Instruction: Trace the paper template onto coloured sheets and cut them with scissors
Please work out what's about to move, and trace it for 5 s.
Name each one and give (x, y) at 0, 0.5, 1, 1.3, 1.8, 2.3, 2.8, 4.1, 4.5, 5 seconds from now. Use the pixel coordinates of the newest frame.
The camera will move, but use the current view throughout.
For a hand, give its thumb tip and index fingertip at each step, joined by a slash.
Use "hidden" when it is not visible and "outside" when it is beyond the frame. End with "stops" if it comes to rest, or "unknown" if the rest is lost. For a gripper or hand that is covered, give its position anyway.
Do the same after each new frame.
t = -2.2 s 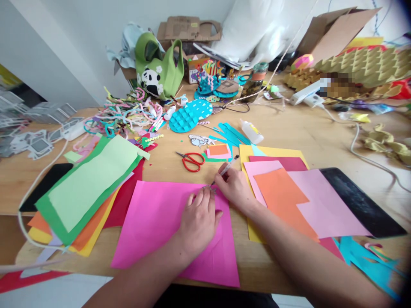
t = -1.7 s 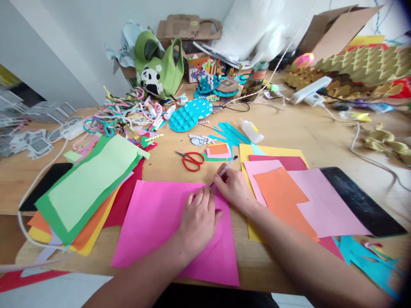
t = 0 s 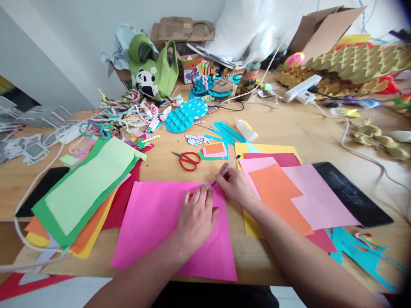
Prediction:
clear pen with black end: (225, 170) (229, 170) (228, 170) (229, 171) (231, 176) (232, 178) (232, 178) (229, 180) (230, 178) (209, 166)
left hand: (216, 207)/(212, 190) (216, 206)/(213, 191) (216, 206)/(212, 191) (216, 206)/(212, 191) (216, 207)/(213, 191) (216, 207)/(212, 191) (216, 207)/(212, 190) (216, 206)/(211, 191) (216, 207)/(210, 194) (217, 210)/(210, 205)
right hand: (219, 176)/(222, 181) (221, 176)/(225, 180) (221, 176)/(225, 180) (221, 176)/(224, 181) (221, 180)/(226, 182) (221, 180)/(226, 184) (221, 181)/(225, 185) (217, 183)/(222, 186) (217, 183)/(222, 185) (198, 171)/(202, 178)

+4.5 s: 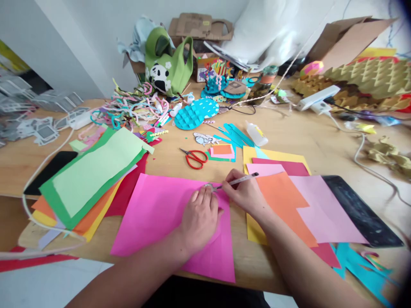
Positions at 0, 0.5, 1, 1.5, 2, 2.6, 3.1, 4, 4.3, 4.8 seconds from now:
clear pen with black end: (238, 181) (217, 166) (215, 170) (214, 171) (213, 172) stops
left hand: (220, 208)/(215, 194) (220, 211)/(214, 205) (220, 211)/(213, 207) (220, 211)/(213, 205) (220, 211)/(213, 202) stops
right hand: (224, 183)/(229, 186) (205, 170)/(209, 176) (206, 173)/(209, 179) (205, 174)/(208, 180) (204, 175)/(207, 181) (203, 175)/(207, 182) stops

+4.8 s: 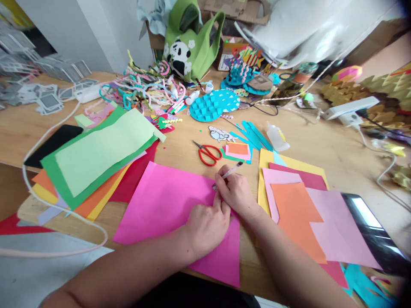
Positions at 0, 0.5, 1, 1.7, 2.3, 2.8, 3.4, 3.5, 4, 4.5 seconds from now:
clear pen with black end: (228, 174) (228, 174) (227, 174) (226, 174) (260, 168) (294, 199) (242, 209) (240, 210) stops
left hand: (227, 212)/(223, 201) (227, 213)/(223, 202) (226, 213)/(223, 203) (226, 213)/(223, 200) (226, 213)/(223, 199) (214, 196)/(223, 187) (206, 194)/(222, 183) (207, 192)/(220, 184) (214, 195)/(221, 187) (211, 193)/(220, 187)
right hand: (217, 177)/(220, 182) (218, 176)/(220, 182) (217, 177)/(219, 183) (217, 179)/(219, 184) (238, 165)/(242, 174) (264, 193)/(267, 198) (228, 205)/(224, 201) (228, 207)/(223, 202) stops

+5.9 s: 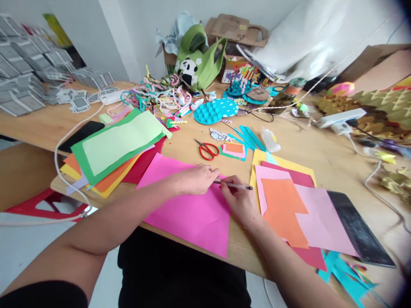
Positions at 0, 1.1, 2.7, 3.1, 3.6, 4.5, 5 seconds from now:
clear pen with black end: (233, 185) (237, 185) (240, 182) (241, 182) (240, 183) (243, 182) (243, 181)

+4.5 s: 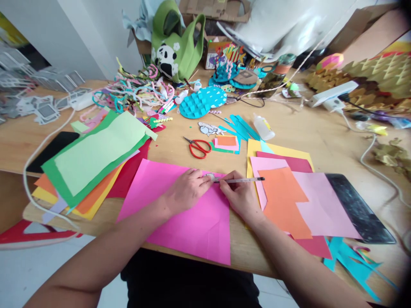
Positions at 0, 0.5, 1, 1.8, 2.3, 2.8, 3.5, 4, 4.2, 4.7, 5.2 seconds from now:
left hand: (207, 185)/(215, 180) (208, 186)/(215, 182) (209, 185)/(214, 186) (207, 185)/(213, 188) (209, 184)/(217, 184) (211, 183)/(221, 183) stops
right hand: (221, 182)/(223, 185) (220, 180)/(223, 184) (221, 180)/(224, 184) (224, 180)/(228, 185) (225, 180)/(229, 185) (227, 179)/(231, 185) stops

